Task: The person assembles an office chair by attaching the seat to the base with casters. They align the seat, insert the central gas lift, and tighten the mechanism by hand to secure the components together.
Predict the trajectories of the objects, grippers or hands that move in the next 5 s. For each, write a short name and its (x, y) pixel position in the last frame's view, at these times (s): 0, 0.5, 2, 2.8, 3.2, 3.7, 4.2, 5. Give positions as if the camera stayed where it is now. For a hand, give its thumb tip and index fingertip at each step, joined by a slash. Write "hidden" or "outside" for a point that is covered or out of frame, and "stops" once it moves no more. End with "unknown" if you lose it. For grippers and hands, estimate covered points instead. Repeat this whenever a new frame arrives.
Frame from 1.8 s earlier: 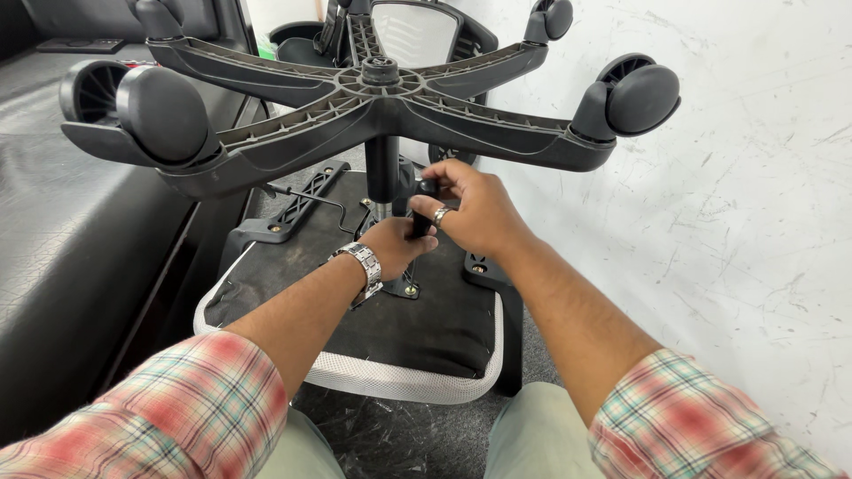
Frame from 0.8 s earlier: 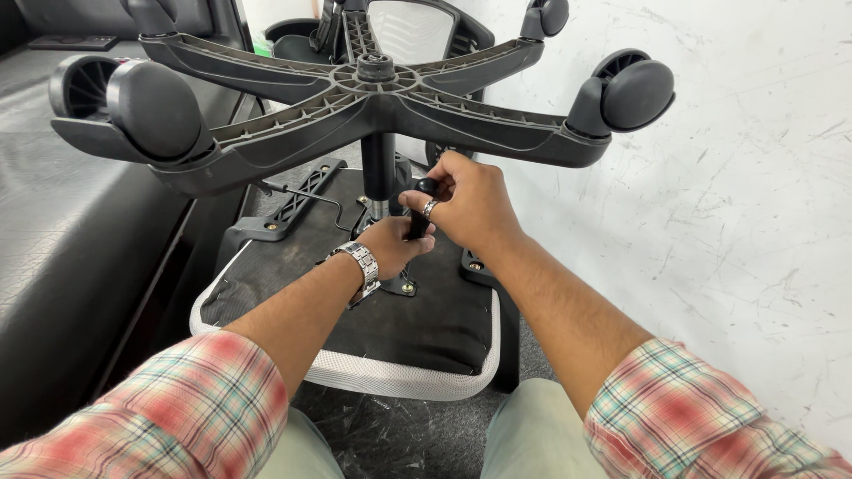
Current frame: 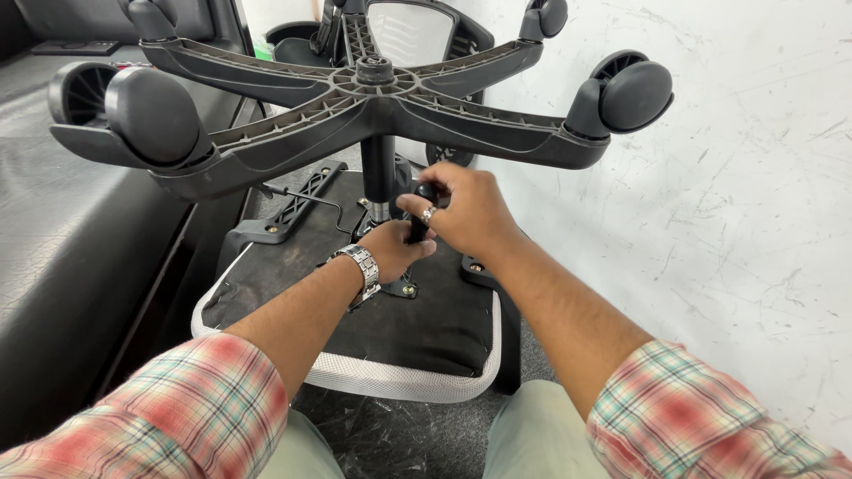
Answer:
black-handled screwdriver: (418, 229) (419, 230) (417, 231) (420, 231) (417, 228) (326, 241) (243, 280) (281, 298)
left hand: (434, 246)/(430, 238) (435, 246)/(430, 238) (434, 247)/(425, 252) (436, 246)/(432, 241) (433, 243)/(432, 238) (344, 225)/(344, 238) (267, 289)/(244, 301) (300, 308)/(279, 324)
right hand: (404, 204)/(424, 185) (410, 206)/(435, 197) (399, 206)/(441, 199) (402, 202)/(439, 196) (414, 209)/(412, 167) (403, 306)/(420, 261) (419, 412)/(414, 328) (478, 376)/(433, 319)

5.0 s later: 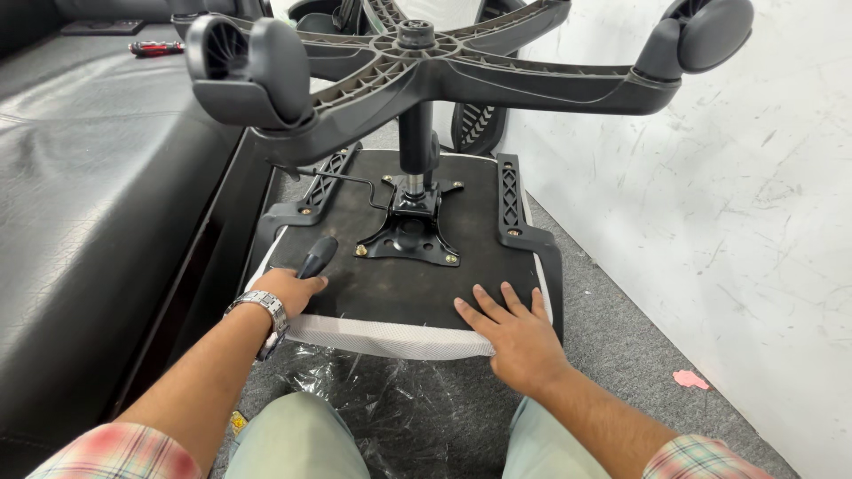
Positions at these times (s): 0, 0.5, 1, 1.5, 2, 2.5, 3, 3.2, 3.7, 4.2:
black-handled screwdriver: (307, 270) (331, 271) (352, 266) (370, 244) (378, 226) (371, 213) (384, 212) (387, 211) (393, 203) (397, 191)
office chair with five-caster base: (415, 160) (426, 165) (435, 180) (440, 173) (436, 164) (436, 165) (439, 164) (436, 163) (437, 138) (437, 138)
left hand: (325, 281)/(305, 296) (350, 279)/(327, 303) (371, 269)/(352, 296) (388, 243)/(380, 263) (398, 227)/(392, 247) (391, 214)/(391, 227) (405, 214)/(403, 229) (406, 215)/(411, 221) (413, 215)/(419, 217) (420, 209)/(411, 217)
right hand: (499, 357)/(455, 298) (549, 348)/(496, 300) (587, 353)/(529, 313) (494, 296)/(517, 242) (388, 170)/(414, 162) (450, 149)/(458, 148) (543, 134)/(530, 131) (553, 135)/(529, 128) (394, 177)/(419, 149) (386, 171)/(393, 133)

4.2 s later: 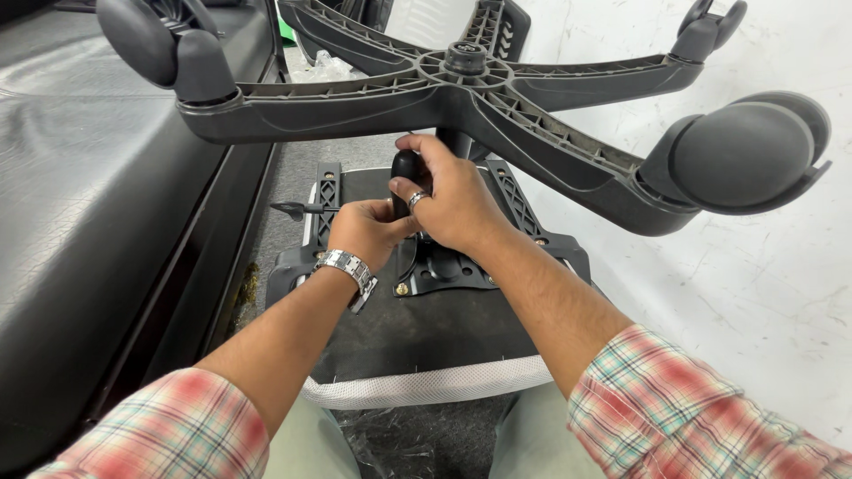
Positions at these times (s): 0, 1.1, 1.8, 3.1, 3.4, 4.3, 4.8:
right hand: (394, 183)/(402, 143) (408, 193)/(398, 153) (388, 195)/(409, 163) (379, 185)/(407, 172) (390, 177)/(391, 152) (398, 186)/(392, 163) (375, 196)/(395, 167)

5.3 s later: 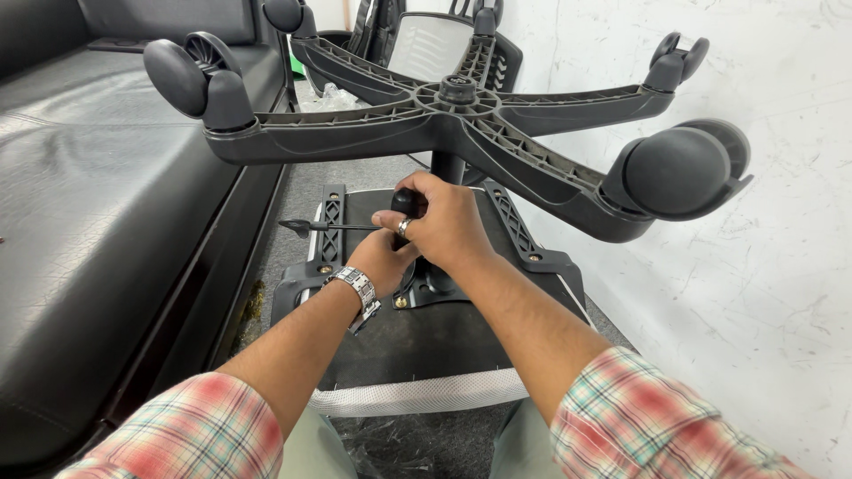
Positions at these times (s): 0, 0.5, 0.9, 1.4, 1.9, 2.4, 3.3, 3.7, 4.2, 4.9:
right hand: (377, 220)/(402, 196) (399, 217)/(392, 182) (395, 219)/(401, 170) (388, 218)/(419, 196) (395, 215)/(396, 184) (395, 213)/(387, 178) (388, 212)/(405, 191) (395, 214)/(389, 181) (391, 216)/(424, 198) (381, 215)/(407, 198)

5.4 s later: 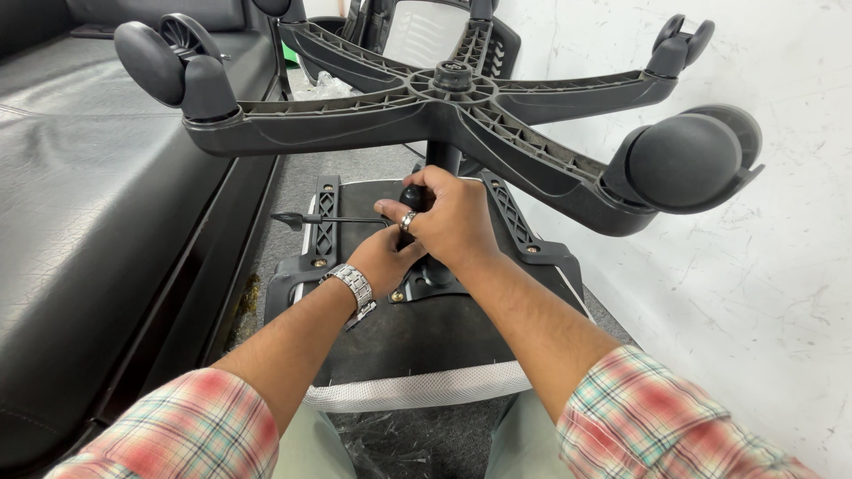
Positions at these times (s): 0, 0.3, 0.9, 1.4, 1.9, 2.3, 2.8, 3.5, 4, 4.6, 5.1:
right hand: (381, 209)/(410, 191) (384, 216)/(393, 191) (384, 213)/(419, 192) (385, 214)/(411, 193) (383, 212)/(401, 193) (388, 213)/(375, 179) (382, 217)/(416, 198) (381, 219)/(415, 199) (392, 215)/(383, 186) (398, 208)/(386, 179) (404, 208)/(393, 179)

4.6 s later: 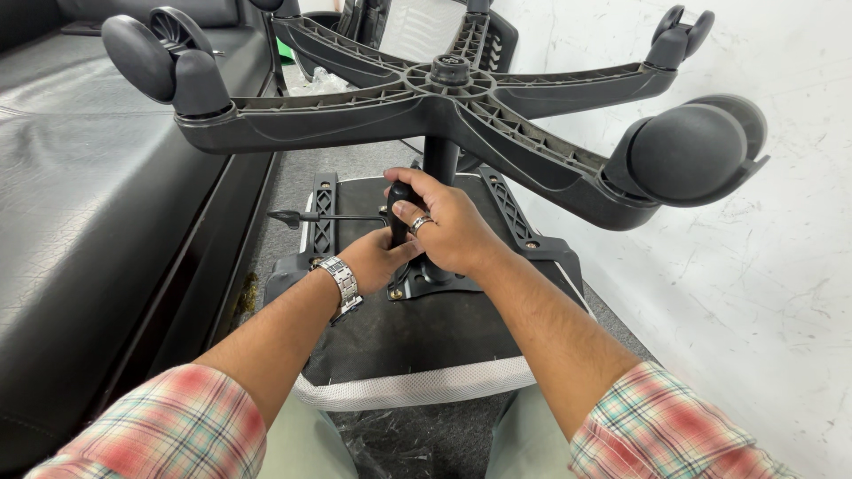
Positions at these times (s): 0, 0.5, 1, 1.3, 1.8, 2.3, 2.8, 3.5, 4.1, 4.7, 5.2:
right hand: (398, 204)/(386, 176) (405, 205)/(393, 175) (404, 205)/(393, 177) (385, 213)/(413, 192) (398, 209)/(394, 176) (384, 201)/(392, 166) (383, 203)/(410, 182) (391, 209)/(413, 186) (392, 210)/(408, 189) (387, 213)/(404, 183) (398, 208)/(394, 174)

